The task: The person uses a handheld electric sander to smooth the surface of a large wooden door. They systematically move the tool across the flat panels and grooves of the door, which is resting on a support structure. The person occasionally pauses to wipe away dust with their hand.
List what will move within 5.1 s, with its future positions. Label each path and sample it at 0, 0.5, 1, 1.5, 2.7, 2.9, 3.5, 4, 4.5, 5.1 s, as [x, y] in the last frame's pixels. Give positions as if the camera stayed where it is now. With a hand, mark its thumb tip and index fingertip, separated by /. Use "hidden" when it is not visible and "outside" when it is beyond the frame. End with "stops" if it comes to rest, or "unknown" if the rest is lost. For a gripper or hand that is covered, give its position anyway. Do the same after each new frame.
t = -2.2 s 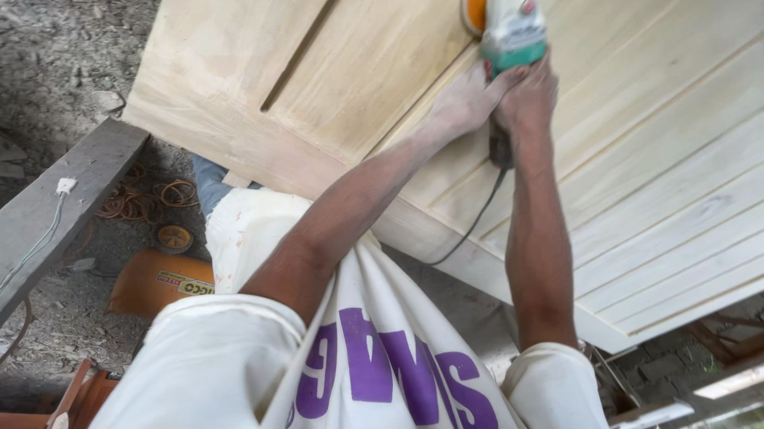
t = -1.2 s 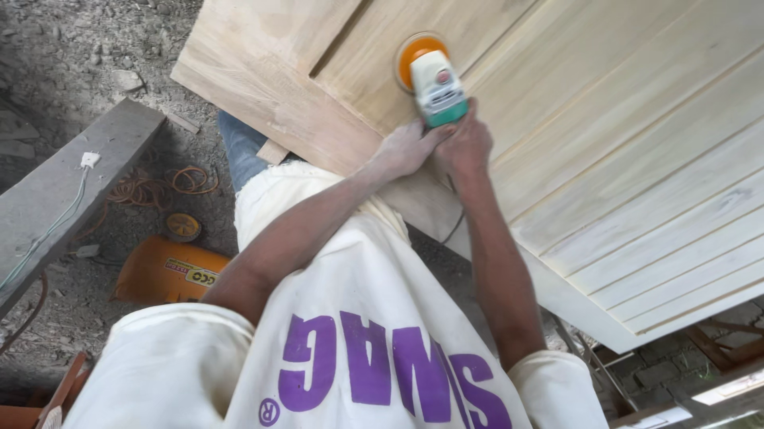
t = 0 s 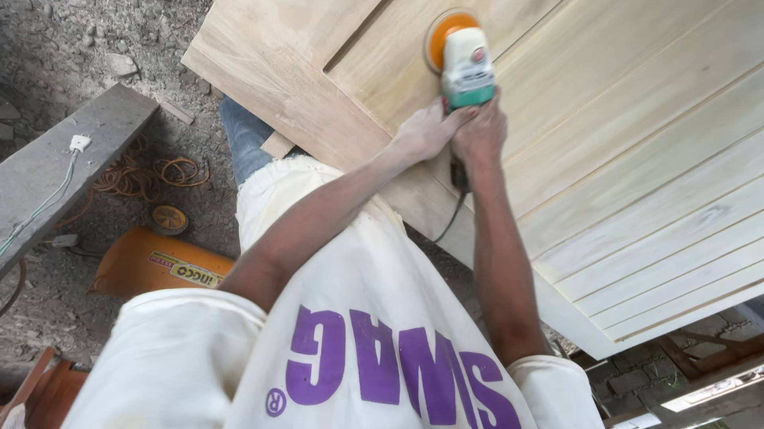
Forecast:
white and teal electric sander with orange disc: [468, 76] [406, 106] [385, 107] [390, 104] [426, 67] [435, 60] [456, 39] [469, 23] [481, 7] outside
left hand: [471, 110]/[445, 108] [414, 133]/[397, 133] [393, 135]/[377, 138] [398, 131]/[381, 131] [430, 100]/[406, 113] [438, 93]/[414, 109] [460, 73]/[430, 90] [473, 56]/[441, 77] [485, 44]/[450, 67] [507, 20]/[466, 46]
right hand: [468, 105]/[496, 84] [412, 130]/[434, 108] [390, 135]/[410, 115] [396, 128]/[420, 107] [423, 98]/[446, 80] [427, 90]/[457, 70] [450, 71]/[476, 49] [463, 56]/[487, 35] [472, 44]/[496, 25] [496, 21]/outside

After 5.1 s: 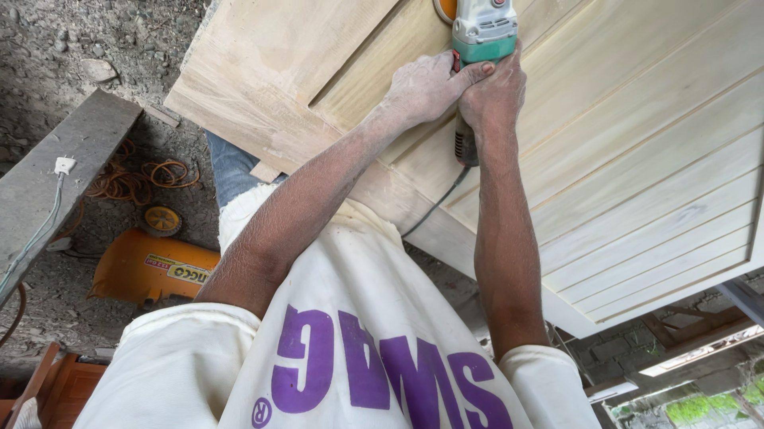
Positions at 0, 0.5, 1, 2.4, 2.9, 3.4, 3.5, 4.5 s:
white and teal electric sander with orange disc: [486, 29] [506, 13] outside [483, 51] [474, 48] [503, 38] [526, 18] [395, 145]
left hand: [489, 70]/[451, 83] [508, 57]/[466, 71] [544, 26]/[497, 46] [491, 88]/[460, 92] [478, 88]/[451, 94] [509, 76]/[477, 86] [532, 58]/[496, 67] [409, 173]/[397, 172]
right hand: [479, 62]/[501, 37] [490, 50]/[518, 22] [520, 19]/outside [483, 87]/[514, 58] [475, 81]/[509, 54] [501, 75]/[536, 46] [520, 58]/[557, 30] [408, 173]/[429, 147]

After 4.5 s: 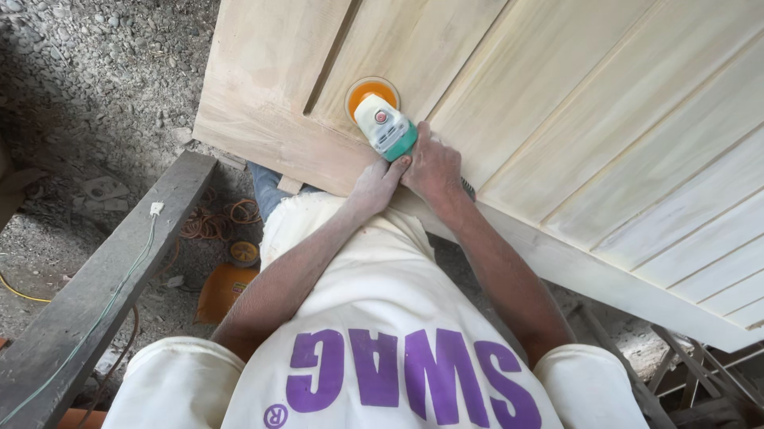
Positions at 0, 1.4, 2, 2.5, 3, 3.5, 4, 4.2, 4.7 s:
white and teal electric sander with orange disc: [390, 132] [421, 150] [418, 149] [392, 137] [397, 123] [425, 128] [368, 135] [382, 144] [426, 131]
left hand: [406, 156]/[402, 161] [426, 178]/[411, 177] [426, 177]/[412, 172] [401, 168]/[394, 170] [401, 154]/[391, 159] [424, 160]/[411, 161] [376, 163]/[371, 170] [388, 174]/[379, 179] [431, 160]/[416, 163]
right hand: [410, 158]/[426, 127] [428, 172]/[451, 151] [428, 171]/[448, 151] [406, 164]/[423, 140] [402, 150]/[426, 131] [422, 155]/[446, 137] [379, 161]/[397, 143] [389, 170]/[406, 155] [432, 157]/[453, 136]

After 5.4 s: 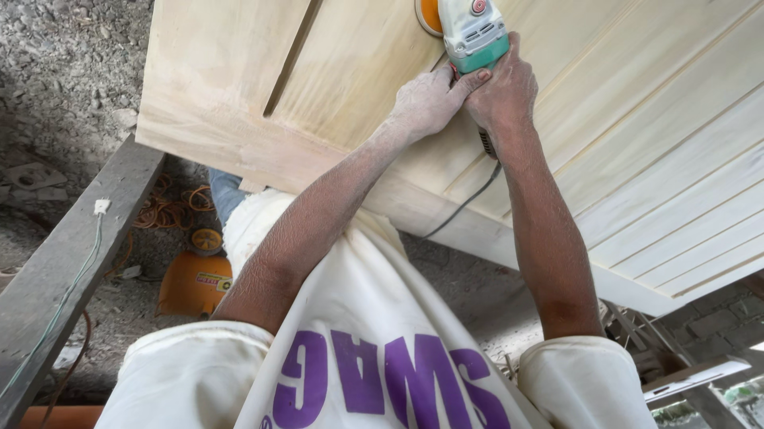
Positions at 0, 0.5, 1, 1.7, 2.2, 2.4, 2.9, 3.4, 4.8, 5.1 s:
white and teal electric sander with orange disc: [476, 36] outside outside [360, 133] [369, 120] [364, 147] [341, 134] [337, 127] [448, 26] outside
left hand: [484, 74]/[457, 86] outside outside [380, 158]/[383, 149] [382, 148]/[382, 138] [382, 169]/[386, 157] [361, 161]/[366, 156] [351, 157]/[355, 149] [462, 58]/[447, 57] outside
right hand: [470, 72]/[502, 45] outside outside [373, 159]/[394, 121] [383, 145]/[401, 114] [378, 165]/[393, 141] [362, 156]/[377, 130] [352, 153]/[368, 129] [457, 63]/[480, 27] outside

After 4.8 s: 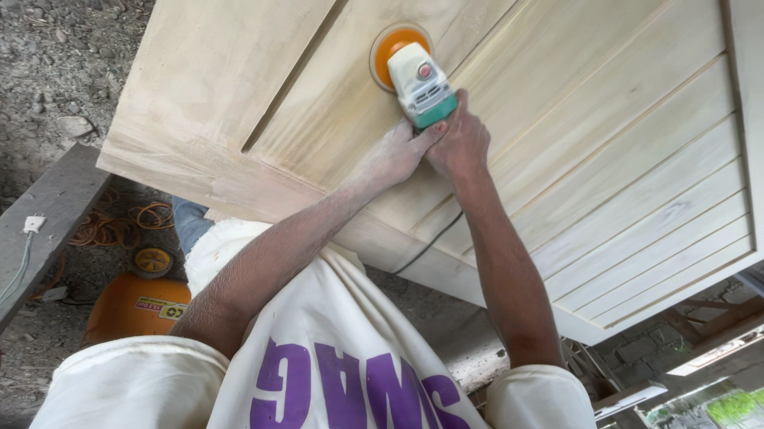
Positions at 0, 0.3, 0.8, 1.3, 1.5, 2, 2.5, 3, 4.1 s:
white and teal electric sander with orange disc: [427, 93] [490, 25] outside outside [419, 49] outside outside [430, 38] [405, 74]
left hand: [440, 125]/[425, 118] [503, 58]/[478, 55] outside [485, 13]/[466, 6] [438, 77]/[427, 67] outside/[478, 1] outside [453, 61]/[441, 56] [428, 94]/[422, 87]
right hand: [433, 124]/[455, 97] [478, 56]/[514, 27] outside [462, 16]/outside [425, 85]/[456, 52] [486, 2]/outside outside [441, 74]/[470, 39] [422, 102]/[442, 70]

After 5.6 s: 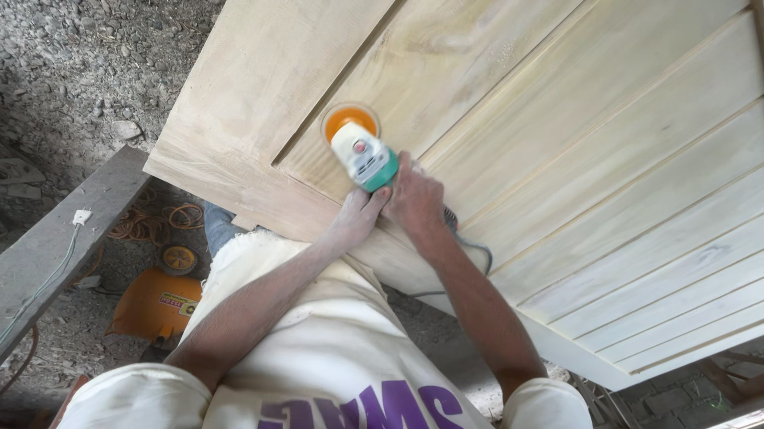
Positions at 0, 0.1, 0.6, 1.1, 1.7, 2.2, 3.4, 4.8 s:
white and teal electric sander with orange disc: [369, 161] [389, 138] [373, 141] [420, 114] [393, 121] [370, 156] [334, 187] [471, 59]
left hand: [387, 186]/[385, 195] [403, 167]/[401, 176] [394, 167]/[394, 171] [422, 147]/[414, 140] [398, 161]/[390, 163] [378, 192]/[372, 197] [344, 215]/[343, 210] [475, 98]/[453, 100]
right hand: [386, 186]/[405, 157] [404, 165]/[422, 139] [396, 167]/[412, 135] [424, 142]/[455, 109] [399, 156]/[417, 130] [378, 189]/[392, 165] [347, 208]/[363, 188] [454, 88]/[494, 63]

